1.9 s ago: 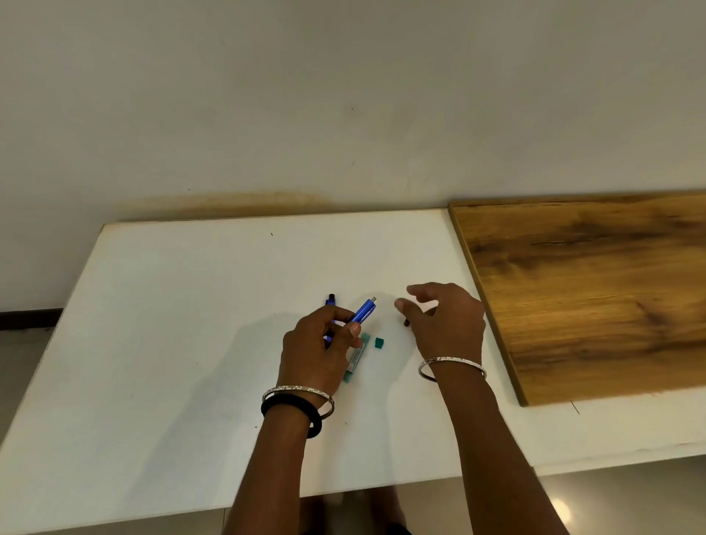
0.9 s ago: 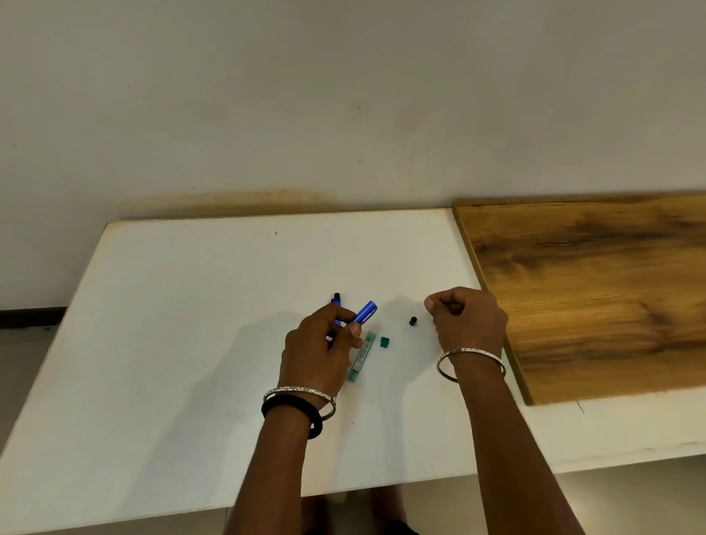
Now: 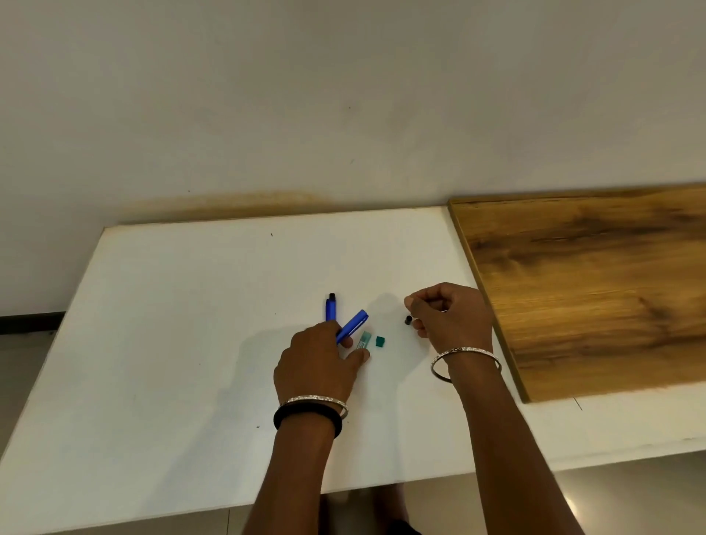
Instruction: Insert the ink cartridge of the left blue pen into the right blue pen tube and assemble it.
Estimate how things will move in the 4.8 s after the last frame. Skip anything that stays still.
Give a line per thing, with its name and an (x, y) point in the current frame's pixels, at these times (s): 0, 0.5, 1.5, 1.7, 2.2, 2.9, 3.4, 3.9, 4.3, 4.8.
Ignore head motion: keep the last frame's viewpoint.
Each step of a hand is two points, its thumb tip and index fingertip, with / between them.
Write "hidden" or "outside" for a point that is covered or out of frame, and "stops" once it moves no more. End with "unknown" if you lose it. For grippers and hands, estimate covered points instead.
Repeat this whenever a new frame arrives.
blue mechanical pencil with black grip: (334, 342) (338, 334) (312, 322) (308, 322) (317, 336) (317, 340) (327, 338) (341, 338) (351, 326) (349, 324)
translucent green lead tube: (359, 354) (362, 341) (348, 305) (345, 305) (362, 320) (350, 326) (354, 332) (367, 340) stops
thin pencil lead: hidden hidden hidden hidden hidden (394, 300) (401, 299) (401, 299) (412, 279) (407, 285)
left hand: (367, 344)/(347, 343) (366, 333)/(348, 338) (346, 302)/(342, 297) (340, 305)/(338, 302) (355, 321)/(352, 317) (347, 329)/(342, 328) (351, 326)/(346, 329) (366, 326)/(353, 326) (376, 309)/(372, 308) (373, 310)/(368, 305)
right hand: (408, 298)/(412, 300) (397, 302)/(399, 304) (376, 305)/(369, 297) (375, 305)/(370, 299) (383, 297)/(382, 301) (414, 277)/(410, 292) (420, 277)/(416, 292) (421, 275)/(416, 289) (439, 258)/(431, 268) (430, 261)/(423, 272)

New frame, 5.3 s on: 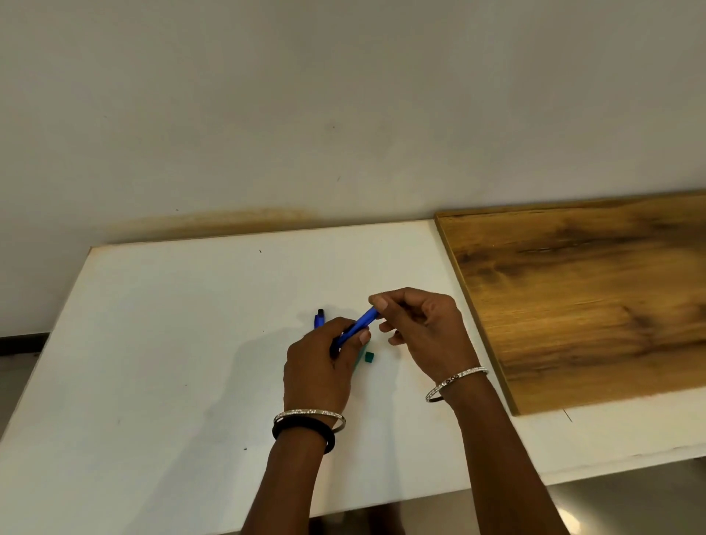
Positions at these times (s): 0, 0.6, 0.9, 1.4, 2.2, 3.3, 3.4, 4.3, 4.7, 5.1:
blue mechanical pencil with black grip: (342, 339) (332, 334) (335, 336) (335, 339) (343, 345) (340, 344) (341, 344) (353, 343) (443, 330) (455, 325)
small black pencil cap: (396, 334) (396, 334) (396, 334) (396, 334) hidden (378, 305) (375, 306) (447, 296) (482, 291) (508, 295)
small white eraser plug: (414, 333) (414, 333) (414, 334) (377, 301) (379, 319) (373, 312) (371, 310) hidden hidden hidden
left hand: (363, 325)/(361, 324) (355, 315)/(361, 317) (358, 319)/(362, 320) (356, 325)/(355, 320) (363, 334)/(362, 332) (360, 331)/(362, 324) (361, 330)/(361, 324) (377, 330)/(381, 330) (376, 347)/(392, 355) (392, 365)/(404, 359)
right hand: (379, 298)/(376, 301) (418, 327)/(414, 318) (417, 329)/(414, 325) (383, 305)/(376, 290) (382, 323)/(382, 316) (384, 303)/(379, 297) (380, 305)/(375, 298) (378, 301)/(361, 307) (487, 275)/(462, 294) (494, 281)/(487, 295)

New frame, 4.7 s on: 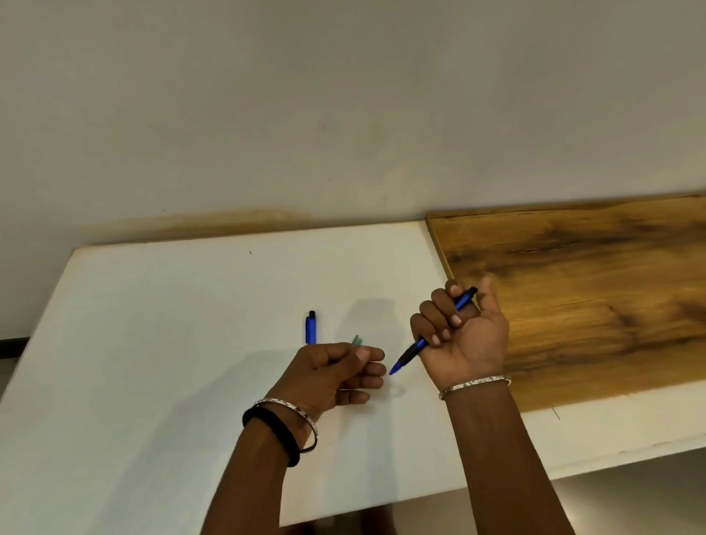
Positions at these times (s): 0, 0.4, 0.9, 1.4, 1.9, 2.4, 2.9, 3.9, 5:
blue mechanical pencil with black grip: (434, 331) (446, 326) (443, 325) (435, 320) (429, 317) (431, 320) (437, 318) (435, 321) (390, 312)
small black pencil cap: (472, 291) (498, 295) (495, 294) (481, 282) (474, 283) (479, 290) (485, 289) (483, 292) (423, 276)
left hand: (367, 349)/(383, 356) (384, 366)/(395, 360) (382, 362)/(392, 359) (381, 360)/(391, 358) (374, 355)/(386, 355) (372, 356)/(385, 349) (375, 356)/(385, 349) (374, 357)/(385, 351) (297, 312)/(310, 326)
right hand: (477, 275)/(453, 294) (484, 281)/(478, 295) (480, 277)/(471, 287) (483, 266)/(457, 286) (471, 268)/(455, 300) (477, 275)/(462, 304) (481, 274)/(465, 306) (477, 276)/(464, 307) (391, 284)/(384, 273)

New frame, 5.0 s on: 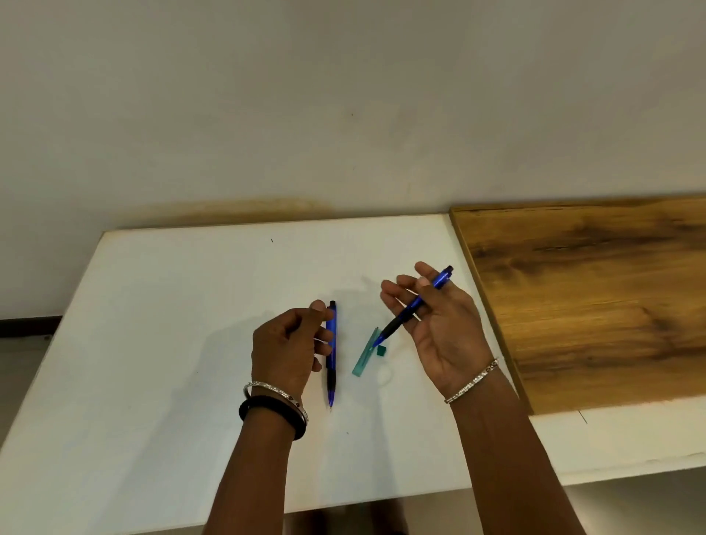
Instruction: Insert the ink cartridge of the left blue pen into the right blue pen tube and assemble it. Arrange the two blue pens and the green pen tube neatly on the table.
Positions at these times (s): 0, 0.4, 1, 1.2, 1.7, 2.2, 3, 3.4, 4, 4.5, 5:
blue mechanical pencil with black grip: (414, 306) (352, 310) (299, 353) (306, 354) stops
small black pencil cap: (449, 270) (371, 257) (296, 302) (307, 301) stops
left hand: (320, 302)/(332, 316) (341, 320)/(342, 320) (312, 350)/(297, 348) (319, 350)/(302, 350) (326, 346)/(304, 343) (314, 344)/(301, 344) (306, 342)/(297, 343) (306, 343)/(299, 341) (311, 339)/(302, 341) (319, 343)/(304, 341) (312, 346)/(302, 339)
right hand: (416, 277)/(408, 266) (352, 288)/(351, 299) (356, 298)/(349, 292) (342, 318)/(339, 319) (323, 336)/(338, 326) (320, 339)/(343, 326) (323, 335)/(336, 333) (326, 335)/(342, 327) (325, 334)/(341, 324) (338, 327)/(346, 329) (326, 341)/(348, 328)

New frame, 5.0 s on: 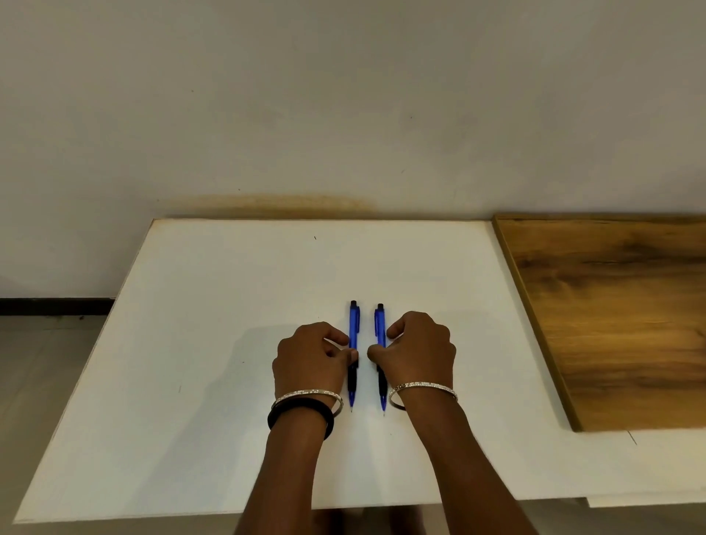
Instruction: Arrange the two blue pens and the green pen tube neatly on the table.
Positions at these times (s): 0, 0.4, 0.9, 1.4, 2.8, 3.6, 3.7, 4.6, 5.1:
blue mechanical pencil with black grip: (382, 355) (378, 354) (373, 340) (373, 349) stops
translucent green lead tube: (409, 356) (409, 356) (409, 356) (409, 356) (409, 356) (423, 348) (434, 340) (442, 326) (441, 325)
left hand: (357, 345)/(347, 337) (357, 343)/(344, 337) (375, 336)/(367, 340) (380, 343)/(370, 349) (387, 336)/(381, 335) (429, 346)/(413, 341) (438, 339)/(425, 336) (446, 327)/(439, 321) (438, 334)/(430, 325)
right hand: (369, 341)/(390, 329) (362, 334)/(387, 324) (375, 332)/(380, 324) (364, 334)/(378, 332) (408, 353)/(426, 347) (442, 339)/(452, 334) (459, 321)/(463, 320) (468, 309)/(465, 299) (461, 313)/(457, 303)

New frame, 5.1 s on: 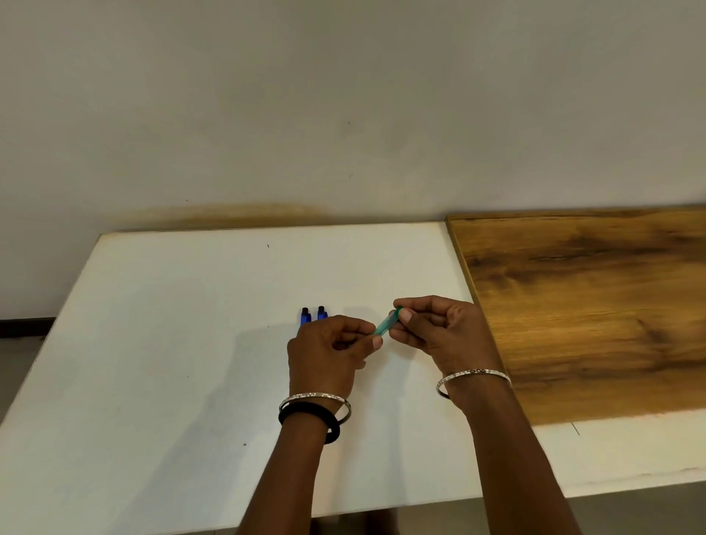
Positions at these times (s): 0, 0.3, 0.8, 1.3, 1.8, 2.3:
translucent green lead tube: (383, 328) (379, 330) (370, 329) (358, 342) (352, 356) (353, 353)
small green tube cap: (399, 312) (394, 320) (382, 319) (365, 314) (350, 328) (349, 327)
left hand: (380, 338)/(372, 329) (373, 340)/(369, 332) (365, 338)/(359, 331) (333, 316)/(332, 324) (298, 321)/(300, 325) (290, 325)/(294, 324)
right hand: (403, 315)/(399, 305) (398, 321)/(393, 313) (386, 322)/(381, 312) (360, 326)/(371, 310) (345, 334)/(356, 330) (347, 331)/(357, 333)

